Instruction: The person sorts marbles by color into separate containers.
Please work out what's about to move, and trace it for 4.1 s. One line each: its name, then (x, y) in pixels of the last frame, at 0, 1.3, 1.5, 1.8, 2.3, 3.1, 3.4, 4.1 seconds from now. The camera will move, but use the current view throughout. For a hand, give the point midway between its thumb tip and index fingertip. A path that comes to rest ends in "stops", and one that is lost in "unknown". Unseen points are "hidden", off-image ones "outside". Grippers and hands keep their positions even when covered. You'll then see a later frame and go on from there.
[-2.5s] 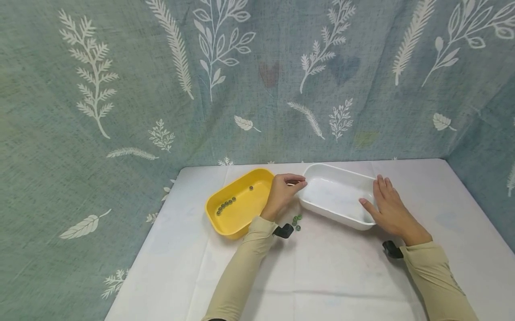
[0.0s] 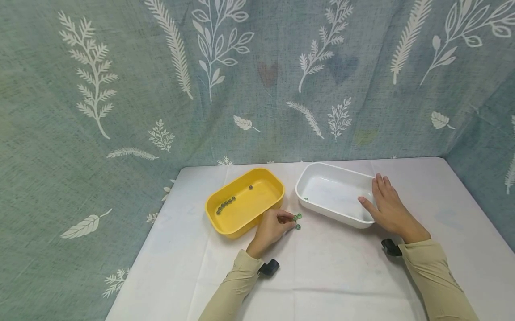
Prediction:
green glass marble: hidden (292, 220) (292, 219) (295, 215) (297, 206) (307, 194) (310, 188) (313, 183)
left hand: (285, 221) (283, 219) (284, 217) (286, 214) (288, 206) (296, 194) (299, 189) (302, 183)

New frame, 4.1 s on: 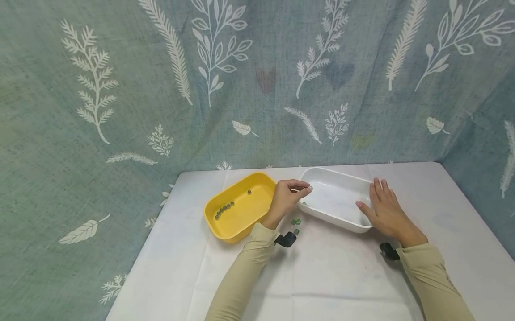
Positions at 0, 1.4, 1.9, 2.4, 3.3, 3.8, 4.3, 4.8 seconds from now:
green glass marble: (311, 187) (317, 206) (317, 206) (317, 206) hidden hidden hidden hidden
left hand: (300, 187) (302, 188) (296, 189) (289, 205) (286, 218) stops

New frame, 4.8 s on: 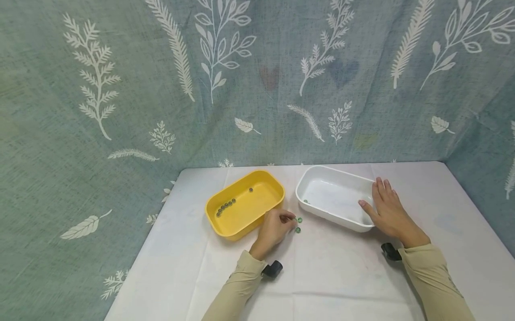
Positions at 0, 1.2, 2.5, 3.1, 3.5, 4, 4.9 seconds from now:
green glass marble: (295, 218) (300, 202) (315, 184) (321, 184) (322, 186) (323, 187) (328, 209)
left hand: (286, 220) (290, 202) (305, 184) (311, 184) stops

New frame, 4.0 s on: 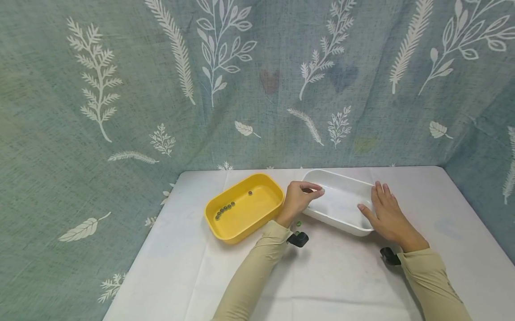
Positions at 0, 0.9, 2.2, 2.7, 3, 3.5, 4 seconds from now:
green glass marble: (323, 191) (327, 213) stops
left hand: (312, 190) (311, 190) (290, 204) (287, 218) (287, 224) (288, 230) (289, 232)

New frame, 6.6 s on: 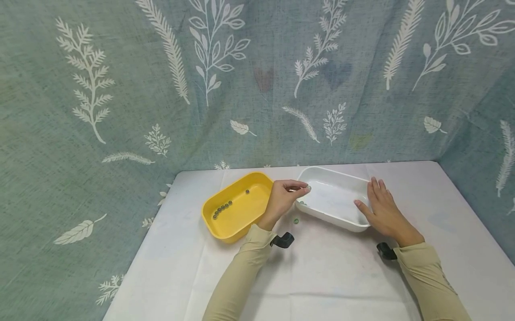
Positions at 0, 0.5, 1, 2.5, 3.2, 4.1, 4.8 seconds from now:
green glass marble: (309, 187) (311, 185) (314, 186) (318, 208) hidden hidden hidden
left hand: (299, 187) (301, 186) (304, 187) (294, 189) (289, 209) (287, 220) (287, 220)

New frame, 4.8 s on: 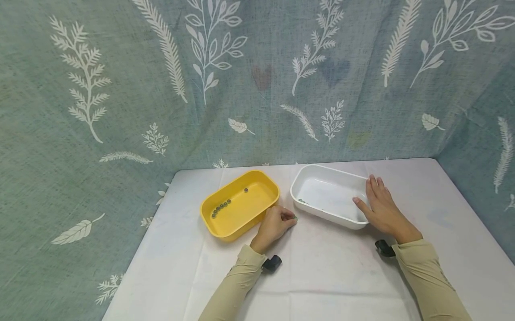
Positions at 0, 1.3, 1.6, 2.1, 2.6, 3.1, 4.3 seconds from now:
green glass marble: (295, 218) (298, 208) (301, 200) (305, 191) (309, 184) (315, 181) (324, 184)
left hand: (286, 218) (289, 208) (291, 201) (295, 191) (299, 185) (305, 181) (314, 185)

